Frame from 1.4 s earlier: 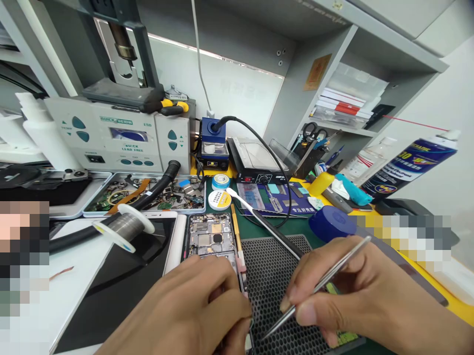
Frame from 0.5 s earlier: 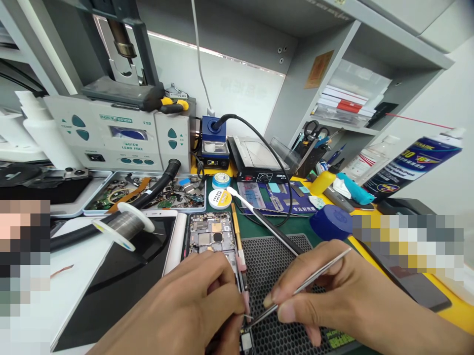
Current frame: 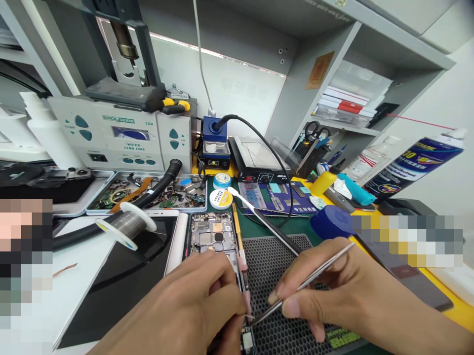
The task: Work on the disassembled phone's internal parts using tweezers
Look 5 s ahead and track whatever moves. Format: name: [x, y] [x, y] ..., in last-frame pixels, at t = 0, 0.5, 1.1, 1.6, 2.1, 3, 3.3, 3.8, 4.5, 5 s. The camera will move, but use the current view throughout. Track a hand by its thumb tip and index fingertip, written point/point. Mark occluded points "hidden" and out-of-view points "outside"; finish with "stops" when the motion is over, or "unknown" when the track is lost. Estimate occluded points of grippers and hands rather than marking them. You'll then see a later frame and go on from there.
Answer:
silver metal tweezers: [302, 286] [301, 289] [301, 287] [303, 287] [307, 292] [311, 288] [308, 289] [308, 291] stops
left hand: [221, 305]/[233, 331] [219, 314]/[235, 336] [221, 313]/[238, 333] [222, 309]/[235, 333] [223, 302]/[232, 333] stops
right hand: [279, 326]/[279, 313] [274, 321]/[275, 317] [275, 321]/[276, 314] [275, 321]/[277, 318] [275, 324]/[271, 320] [281, 333]/[278, 316] [275, 321]/[275, 316] [273, 321]/[272, 323] stops

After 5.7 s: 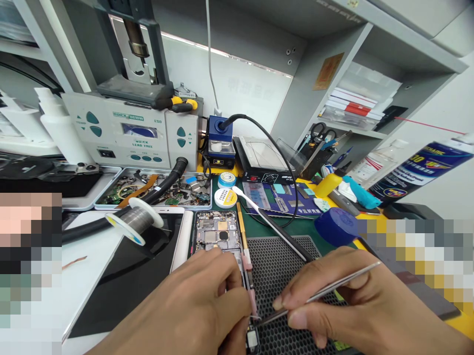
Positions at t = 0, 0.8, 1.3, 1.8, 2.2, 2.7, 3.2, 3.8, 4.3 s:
right hand: [283, 324]/[280, 324] [282, 323]/[279, 320] [282, 321]/[281, 318] [283, 323]/[278, 322] [281, 323]/[278, 322] [279, 316]/[277, 315] [279, 320]/[280, 319] [273, 327]/[274, 313] [273, 331]/[275, 316]

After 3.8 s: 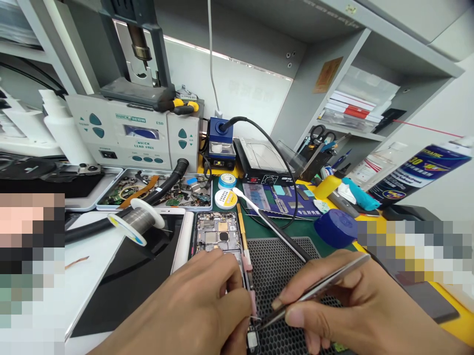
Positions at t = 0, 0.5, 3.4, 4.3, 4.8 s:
silver metal tweezers: [313, 292] [315, 294] hidden [327, 304] [318, 306]
left hand: [233, 305]/[237, 337] [234, 305]/[238, 334] [229, 302]/[238, 331] [228, 296]/[248, 330] [225, 297]/[237, 324]

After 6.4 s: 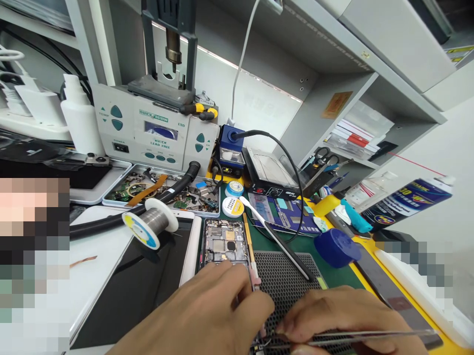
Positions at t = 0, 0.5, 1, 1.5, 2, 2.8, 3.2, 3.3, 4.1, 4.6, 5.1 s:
silver metal tweezers: hidden hidden [341, 330] [336, 322] [315, 297] [327, 281] [321, 270] [343, 280] [361, 302] [345, 310] [320, 310]
left hand: [219, 315]/[256, 325] [233, 309]/[243, 340] [231, 304]/[243, 339] [236, 303]/[246, 335] [250, 327]/[253, 338] [287, 318]/[282, 332] [314, 313]/[289, 335] [313, 311]/[296, 333] [273, 304]/[291, 325] [270, 337]/outside [255, 319]/[264, 343]

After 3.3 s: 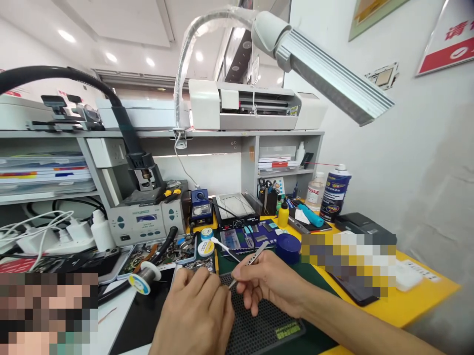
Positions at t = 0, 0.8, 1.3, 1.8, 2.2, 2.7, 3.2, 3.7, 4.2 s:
silver metal tweezers: [249, 264] [242, 270] [245, 280] [240, 288] [241, 291] [245, 292] [243, 292] [243, 290] [249, 294]
left hand: [225, 285]/[227, 306] [211, 293]/[225, 303] [216, 317]/[214, 329] [215, 314]/[218, 325] [215, 316]/[218, 327] [213, 317]/[211, 327] [213, 318]/[211, 330] [216, 311]/[212, 328] [216, 313]/[207, 327]
right hand: [225, 269]/[235, 281] [233, 273]/[239, 282] [239, 284]/[242, 289] [230, 306]/[235, 303] [233, 305]/[236, 306] [237, 305]/[236, 305] [236, 305]/[235, 303] [237, 309]/[236, 302] [242, 315]/[237, 304]

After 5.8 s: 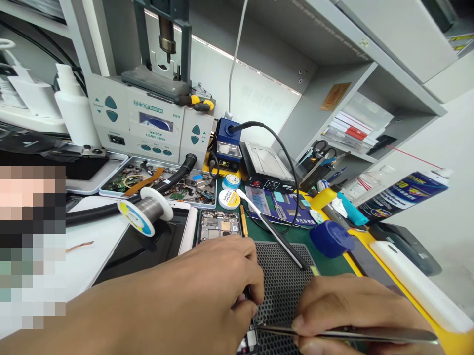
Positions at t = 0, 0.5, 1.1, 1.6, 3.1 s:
silver metal tweezers: [344, 333] [344, 328] [337, 322] [340, 318] [322, 255]
left hand: [248, 304]/[255, 325] [251, 305]/[256, 326] [249, 307]/[258, 325] [247, 305]/[254, 326] [249, 269]/[259, 290]
right hand: [293, 351]/[293, 349] [290, 340]/[291, 342] [290, 344]/[290, 335] [293, 330]/[296, 328] [307, 253]/[302, 258]

